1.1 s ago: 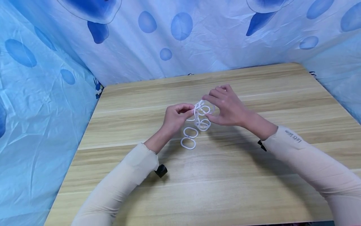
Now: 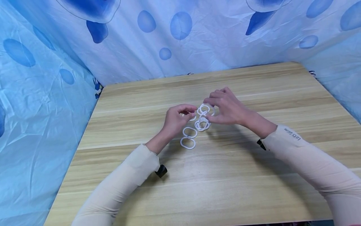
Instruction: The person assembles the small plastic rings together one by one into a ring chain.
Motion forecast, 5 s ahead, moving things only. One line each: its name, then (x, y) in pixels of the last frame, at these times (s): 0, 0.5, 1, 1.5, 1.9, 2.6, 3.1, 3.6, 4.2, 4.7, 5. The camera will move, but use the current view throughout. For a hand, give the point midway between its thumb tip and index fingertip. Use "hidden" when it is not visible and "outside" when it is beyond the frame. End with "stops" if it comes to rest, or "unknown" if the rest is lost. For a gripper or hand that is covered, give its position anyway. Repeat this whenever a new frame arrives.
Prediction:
white plastic ring: (208, 110) (207, 115) (196, 107) (195, 105) (193, 105) (195, 104) (194, 104) (195, 103) stops
white plastic ring: (204, 109) (204, 109) (204, 109) (204, 109) (204, 109) (204, 109) (203, 110) (204, 111) (211, 105) (213, 106) (208, 107)
right hand: (203, 111) (200, 115) (208, 98) (212, 100) (211, 102) (202, 111) (199, 113) (200, 112) (206, 104) (207, 106) (202, 107)

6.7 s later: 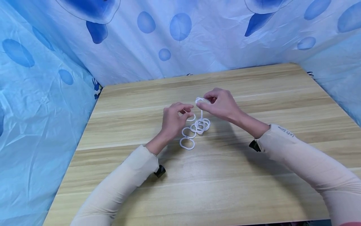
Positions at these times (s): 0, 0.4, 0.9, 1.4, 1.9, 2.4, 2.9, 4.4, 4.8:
white plastic ring chain: (201, 124) (201, 122) (200, 122) (198, 121) (191, 119) stops
white plastic ring: (201, 108) (200, 106) (196, 108) (192, 105) (185, 107) (182, 106) (183, 106) (183, 108) (186, 110)
white plastic ring: (203, 101) (204, 102) (199, 106) (190, 105) (182, 100) (178, 98) (177, 97) (180, 99) (182, 101)
white plastic ring: (204, 124) (204, 124) (204, 124) (204, 124) (204, 124) (204, 124) (204, 124) (206, 113) (204, 104)
left hand: (190, 110) (190, 108) (190, 108) (182, 102) (175, 96) (169, 96) (168, 95) (171, 98) (173, 99)
right hand: (197, 102) (198, 103) (195, 108) (199, 108) (205, 107) (198, 108) (200, 124) (201, 112) (200, 104)

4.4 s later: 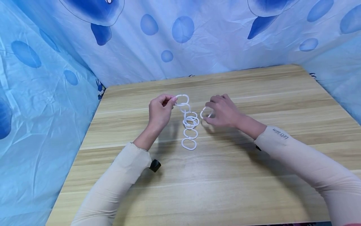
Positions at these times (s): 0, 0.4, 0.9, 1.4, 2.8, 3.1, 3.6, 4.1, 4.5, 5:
white plastic ring: (182, 100) (184, 102) (186, 106) (188, 108) (189, 113) (187, 111) stops
white plastic ring: (207, 113) (205, 104) (199, 103) (197, 108) (194, 104) (189, 99) (183, 97) (183, 98) stops
left hand: (173, 98) (175, 100) (179, 103) (182, 105) (187, 107) (181, 101) (176, 98) stops
right hand: (203, 113) (201, 105) (195, 104) (192, 110) (190, 105) (193, 105) (195, 117) (188, 137) (185, 146) (185, 146)

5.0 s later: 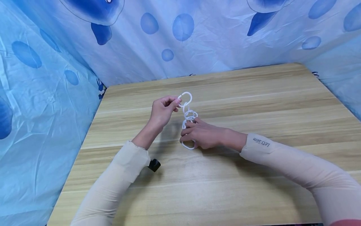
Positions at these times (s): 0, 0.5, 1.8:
white plastic ring: (188, 143) (190, 144) (199, 101)
right hand: (185, 145) (185, 146) (194, 101)

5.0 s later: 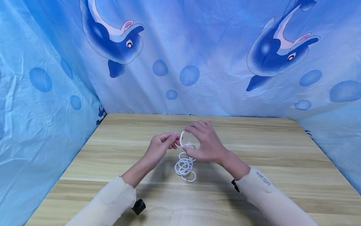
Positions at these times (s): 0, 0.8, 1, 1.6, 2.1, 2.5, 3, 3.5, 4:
white plastic ring: (187, 146) (181, 149) (181, 149) (181, 150) stops
white plastic ring: hidden (186, 157) (186, 157) (186, 157) (188, 159) (192, 157) (193, 157) (194, 155) (199, 138)
right hand: (181, 140) (185, 131) (186, 136) (183, 157) (184, 161) (186, 160) (187, 159) (190, 156) (195, 139)

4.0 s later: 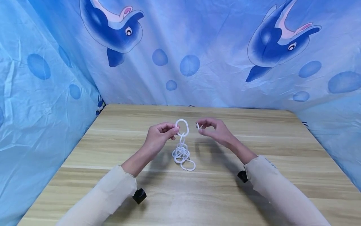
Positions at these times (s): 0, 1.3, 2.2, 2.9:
white plastic ring: (199, 126) (191, 133) (187, 139) (190, 129)
right hand: (195, 128) (188, 126) (186, 136) (190, 128)

